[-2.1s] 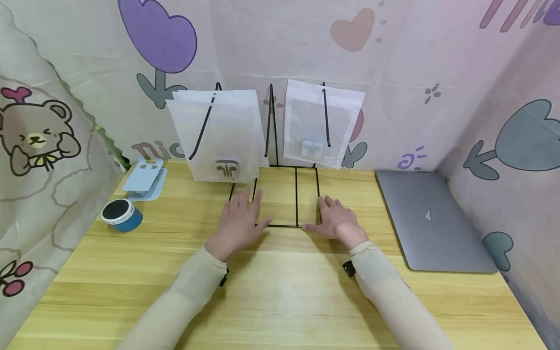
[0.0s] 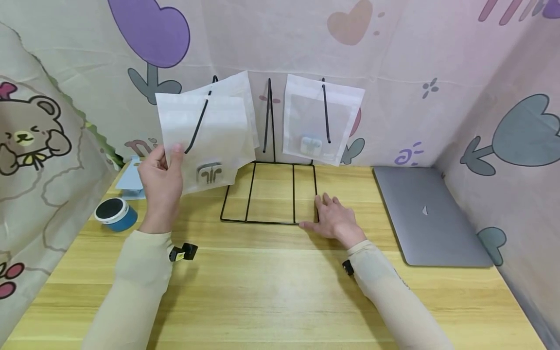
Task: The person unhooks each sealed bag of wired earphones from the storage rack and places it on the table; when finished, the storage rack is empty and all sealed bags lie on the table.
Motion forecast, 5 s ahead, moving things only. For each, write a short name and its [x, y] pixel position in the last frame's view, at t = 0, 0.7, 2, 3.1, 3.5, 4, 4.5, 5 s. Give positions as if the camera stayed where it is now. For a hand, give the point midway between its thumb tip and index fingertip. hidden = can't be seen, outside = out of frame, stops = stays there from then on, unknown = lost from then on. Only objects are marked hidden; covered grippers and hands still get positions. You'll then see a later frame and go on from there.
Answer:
white bag with black earphones: [203, 142] [204, 165] [177, 213] [184, 232] [181, 229] [185, 222] [189, 216] [195, 215]
left hand: [172, 142] [170, 164] [134, 217] [149, 211] [140, 200] [152, 205] [155, 203] [174, 190]

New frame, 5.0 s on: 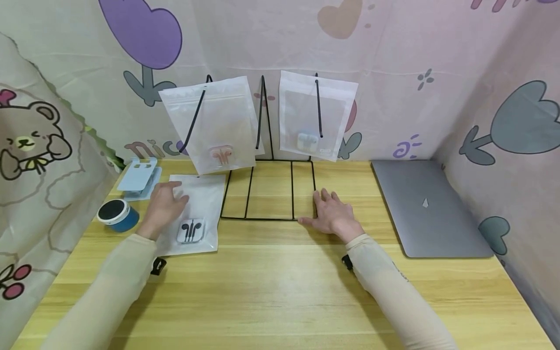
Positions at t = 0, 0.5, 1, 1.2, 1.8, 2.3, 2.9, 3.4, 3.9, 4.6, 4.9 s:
white bag with pink earphones: [213, 125] [213, 125] [214, 125] [212, 126] [210, 135] [205, 146] [198, 169] [193, 186] [188, 198] [234, 260] [251, 286]
left hand: [173, 190] [184, 165] [191, 164] [193, 161] [188, 161] [183, 174] [174, 204] [169, 226] [169, 238] [202, 285] [216, 303]

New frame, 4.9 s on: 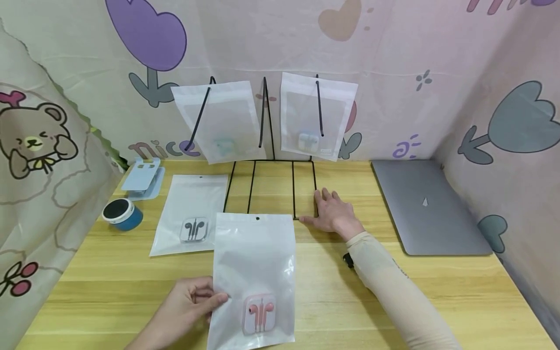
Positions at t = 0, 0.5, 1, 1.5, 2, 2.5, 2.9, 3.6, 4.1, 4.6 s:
white bag with pink earphones: [254, 282] [257, 299] [250, 299] [244, 296] stops
left hand: [220, 299] [222, 314] [211, 314] [207, 313] [209, 309] [196, 300] [182, 237] [185, 150] [192, 136] [196, 143]

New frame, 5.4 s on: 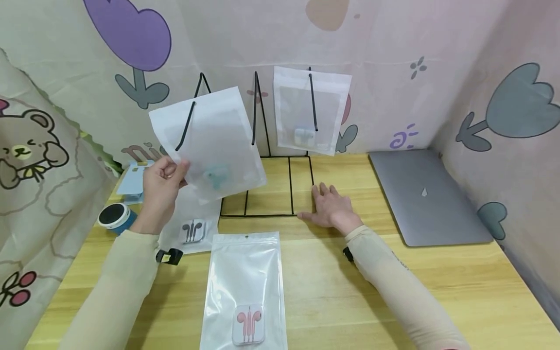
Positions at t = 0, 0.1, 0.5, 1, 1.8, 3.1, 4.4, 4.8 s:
white bag with mint green earphones: [209, 145] [208, 152] [204, 170] [196, 192] [238, 247] [311, 292] [322, 290] [322, 290]
left hand: [178, 163] [176, 168] [169, 187] [161, 211] [195, 257] [274, 285] [278, 276] [247, 223]

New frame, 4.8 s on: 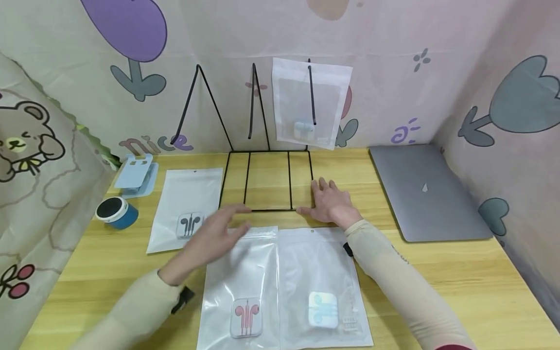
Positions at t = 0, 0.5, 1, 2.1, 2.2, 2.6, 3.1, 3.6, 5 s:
white bag with light blue earphones: [310, 103] [310, 103] [310, 103] [310, 103] [310, 103] [310, 103] [306, 104] [306, 105] [308, 145]
left hand: [245, 218] [226, 193] stops

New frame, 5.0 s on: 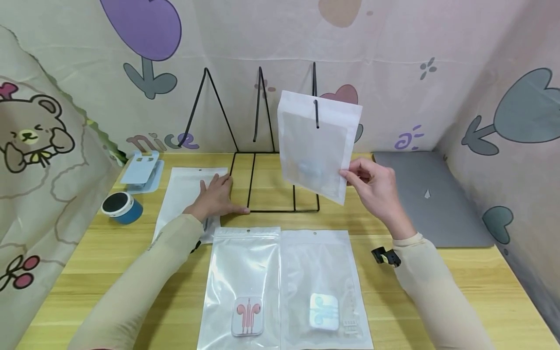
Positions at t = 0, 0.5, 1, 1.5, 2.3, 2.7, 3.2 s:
white bag with light blue earphones: [317, 147] [318, 165] [319, 180] [330, 198] [355, 181] [355, 185] hidden
right hand: [340, 174] [347, 193] [353, 208] [363, 218] [380, 185] [378, 184] unknown

